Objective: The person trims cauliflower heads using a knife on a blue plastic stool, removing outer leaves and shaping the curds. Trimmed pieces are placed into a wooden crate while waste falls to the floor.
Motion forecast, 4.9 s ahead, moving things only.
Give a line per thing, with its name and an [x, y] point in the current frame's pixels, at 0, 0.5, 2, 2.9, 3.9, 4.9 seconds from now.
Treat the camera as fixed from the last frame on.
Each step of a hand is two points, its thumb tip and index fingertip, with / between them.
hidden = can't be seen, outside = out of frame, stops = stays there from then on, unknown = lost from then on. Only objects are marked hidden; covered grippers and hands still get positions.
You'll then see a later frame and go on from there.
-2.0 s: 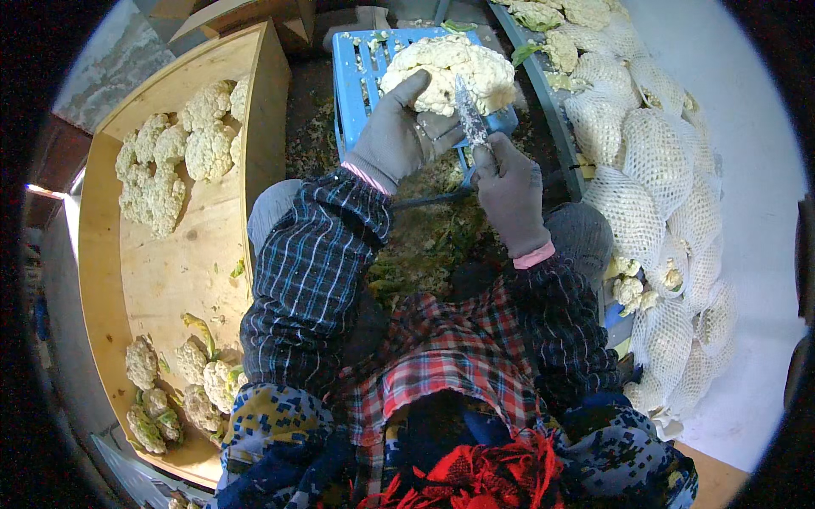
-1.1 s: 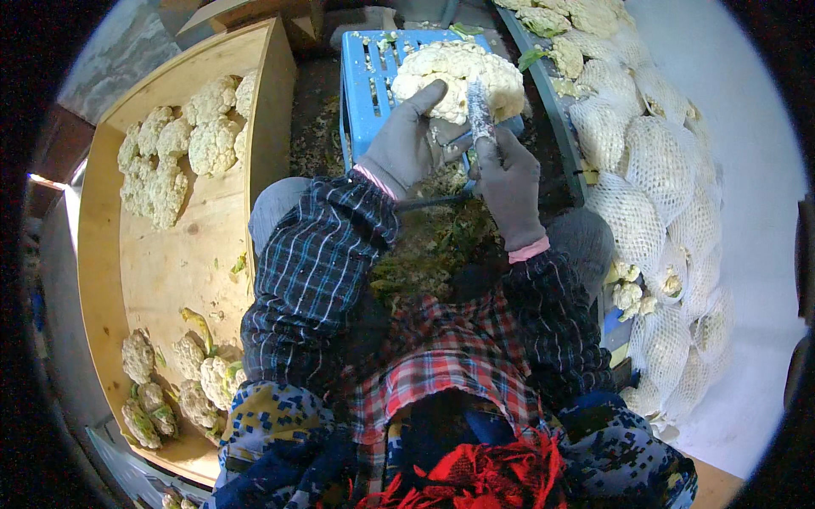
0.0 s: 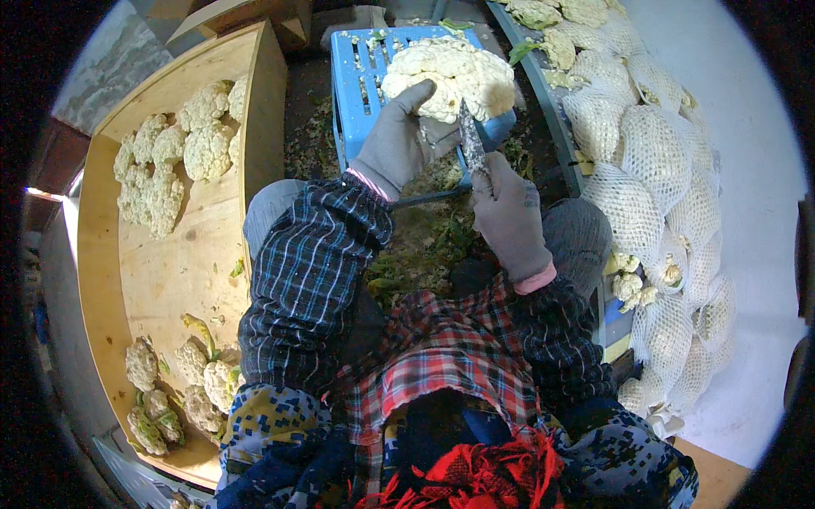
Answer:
large white cauliflower head: [448, 78] [450, 81] [437, 82] [440, 75] [441, 60] [436, 61]
long steel knife: [479, 168] [463, 193] [481, 158] [461, 157] [473, 138] [485, 156]
left hand: [426, 87]/[444, 81] [426, 89]/[449, 95] [423, 114]/[435, 120] [434, 105]/[437, 109] [433, 72]/[442, 77] [425, 73]/[439, 82]
right hand: [475, 175]/[479, 172] [457, 161]/[454, 171] [478, 159]/[474, 157] [457, 155]/[458, 153] [466, 141]/[470, 145] [481, 149]/[478, 160]

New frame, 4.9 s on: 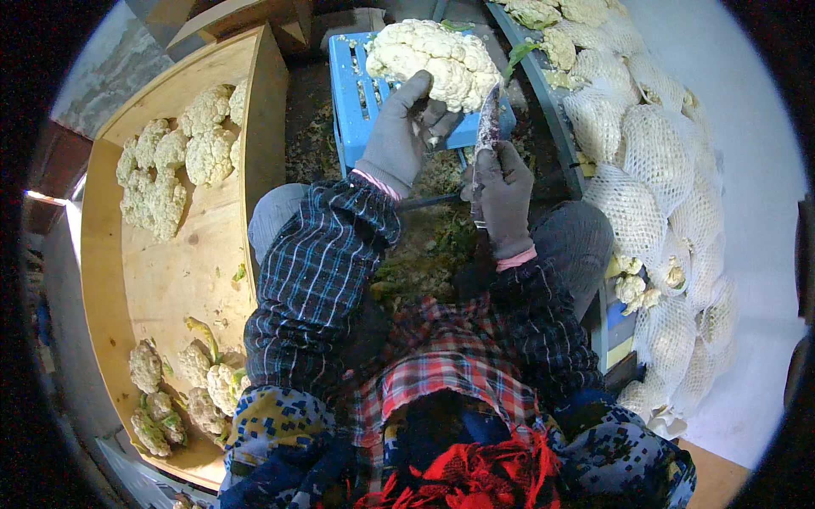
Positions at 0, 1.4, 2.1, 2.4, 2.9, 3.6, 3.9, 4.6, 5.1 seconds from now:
large white cauliflower head: [433, 64] [427, 79] [433, 74] [433, 78] [432, 76] [432, 75] [429, 103] [432, 111] [433, 114]
long steel knife: [484, 159] [474, 154] [447, 165] [509, 130] [501, 123] [506, 123] [502, 147] [482, 203] [475, 209]
left hand: [422, 76]/[436, 85] [425, 140]/[432, 141] [424, 110]/[418, 88] [410, 100]/[400, 76] [427, 124]/[418, 101] [417, 69]/[379, 39] [412, 78]/[383, 58] [420, 98]/[387, 64] [425, 104]/[389, 70]
right hand: [480, 152]/[477, 164] [472, 153]/[476, 161] [444, 141]/[434, 149] [506, 110]/[494, 118] [495, 82]/[490, 94] [506, 99]/[496, 110] [501, 119]/[488, 123] [486, 191]/[493, 147] [480, 187]/[485, 148]

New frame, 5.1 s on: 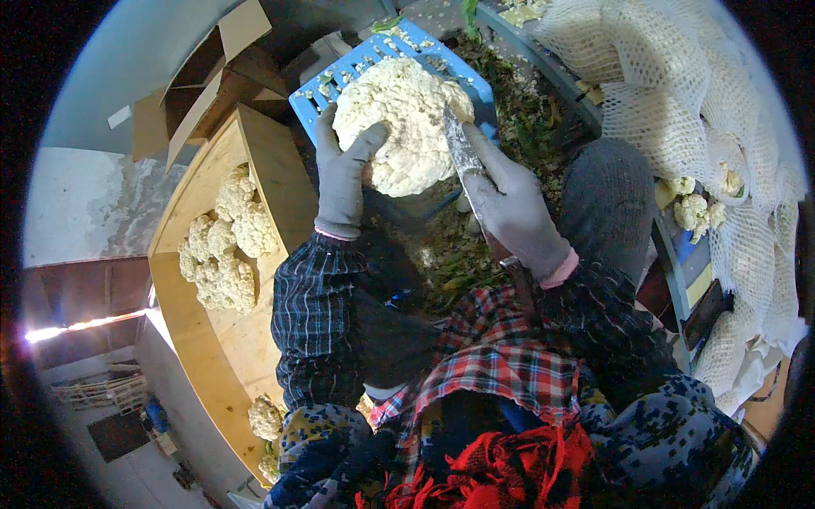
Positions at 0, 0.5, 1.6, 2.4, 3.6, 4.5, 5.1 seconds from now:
large white cauliflower head: [401, 126] [403, 123] [402, 124] [399, 124] [394, 119] [382, 115] [379, 110]
long steel knife: [479, 201] [464, 190] [497, 107] [469, 94] [482, 101] [460, 195] [457, 173]
left hand: [381, 127]/[344, 106] [395, 130]/[347, 106] [354, 118]/[341, 95] [351, 117]/[336, 92] [341, 114]/[346, 98] [346, 114]/[325, 108] [353, 115]/[319, 109]
right hand: [472, 179]/[464, 134] [450, 147]/[446, 104] [471, 110]/[457, 102] [447, 112]/[428, 102] [464, 116]/[465, 101] [436, 130]/[435, 140] [421, 103]/[419, 116]

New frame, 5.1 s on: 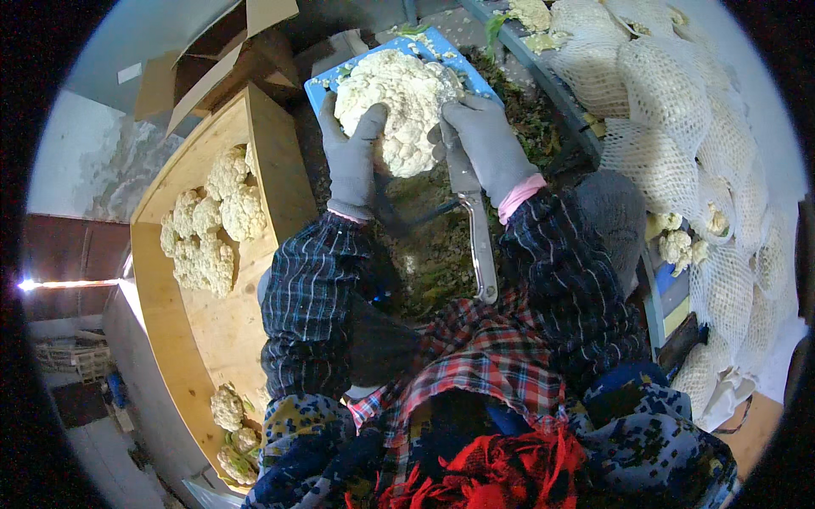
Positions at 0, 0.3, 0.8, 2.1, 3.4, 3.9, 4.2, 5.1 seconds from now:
large white cauliflower head: [399, 109] [400, 113] [400, 113] [410, 124] stops
long steel knife: [465, 181] [469, 211] [465, 211] [489, 129] [459, 201] [449, 211] [461, 204] [465, 209]
left hand: [375, 108]/[338, 98] [372, 107]/[339, 98] [375, 108]/[340, 99] [369, 124]/[359, 82] [385, 123]/[348, 102] stops
right hand: [443, 109]/[438, 121] [454, 146]/[451, 155] [449, 147]/[447, 155] [464, 114]/[463, 102] [453, 175]/[447, 149] [435, 162]/[437, 170] [437, 153]/[430, 156] [444, 157]/[434, 164]

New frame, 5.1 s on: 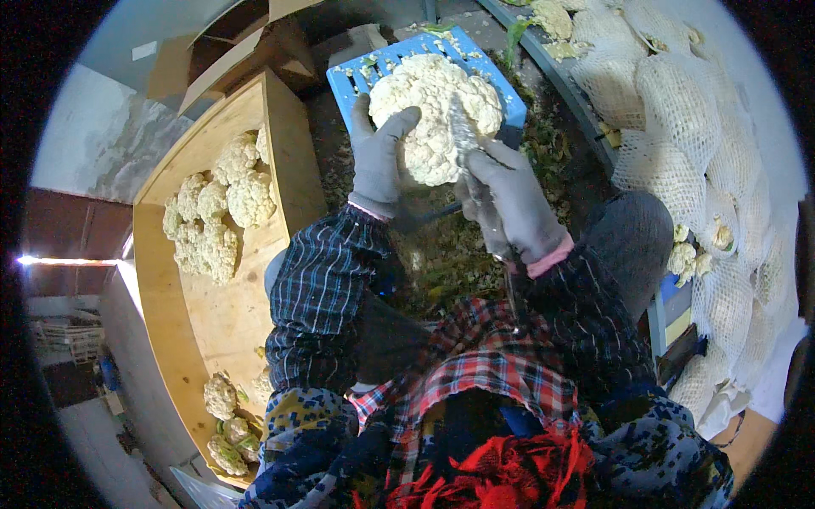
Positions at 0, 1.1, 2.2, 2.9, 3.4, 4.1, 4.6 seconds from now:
large white cauliflower head: [434, 115] [441, 113] [422, 118] [429, 117] [430, 117] [427, 112] [403, 71]
long steel knife: [484, 206] [502, 182] [494, 178] [467, 145] [459, 125] [532, 112] [509, 106]
left hand: [415, 114]/[374, 95] [430, 126]/[386, 80] [388, 111]/[381, 95] [395, 113]/[388, 104] [406, 115]/[388, 110] [391, 110]/[399, 103] [341, 94]/[351, 57]
right hand: [467, 153]/[456, 160] [476, 146]/[474, 163] [508, 218]/[503, 170] [503, 198]/[468, 146] [488, 164]/[455, 121] [517, 115]/[513, 86] [486, 72]/[484, 50]

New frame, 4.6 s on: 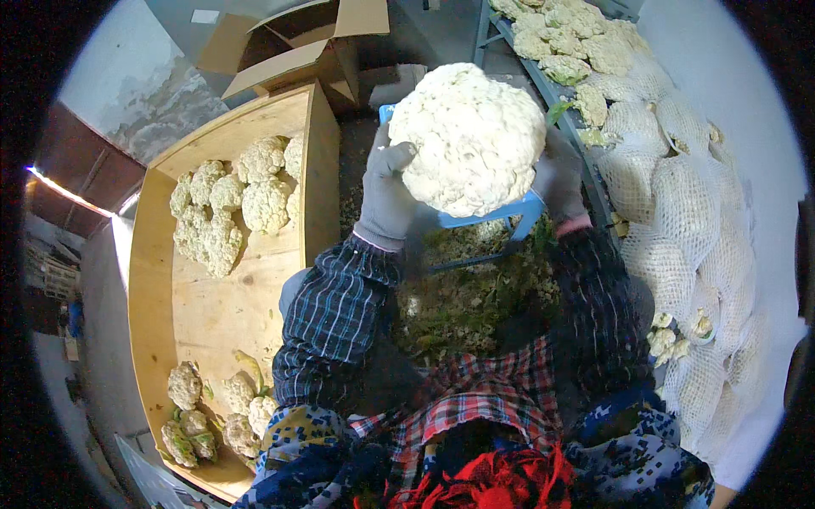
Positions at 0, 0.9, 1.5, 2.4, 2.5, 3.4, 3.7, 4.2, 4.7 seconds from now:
large white cauliflower head: [466, 139] [533, 80] [487, 140] [486, 167] [459, 201] [494, 170] [485, 170] [445, 143] [435, 142]
long steel knife: [543, 191] [490, 175] hidden hidden hidden hidden hidden hidden [533, 211]
left hand: [409, 145]/[420, 108] [385, 147]/[418, 141] [401, 162]/[441, 150] [462, 183]/[464, 134] [449, 183]/[461, 140] [417, 162]/[449, 136] [441, 166]/[448, 139] [392, 146]/[409, 124] [392, 147]/[399, 128]
right hand: [526, 150]/[529, 128] [538, 187]/[589, 113] [519, 221]/[560, 151] [501, 257]/[526, 205] [491, 261]/[513, 210] [564, 185]/[537, 167] [557, 171]/[525, 153] [518, 185]/[527, 169] [542, 231]/[535, 229]

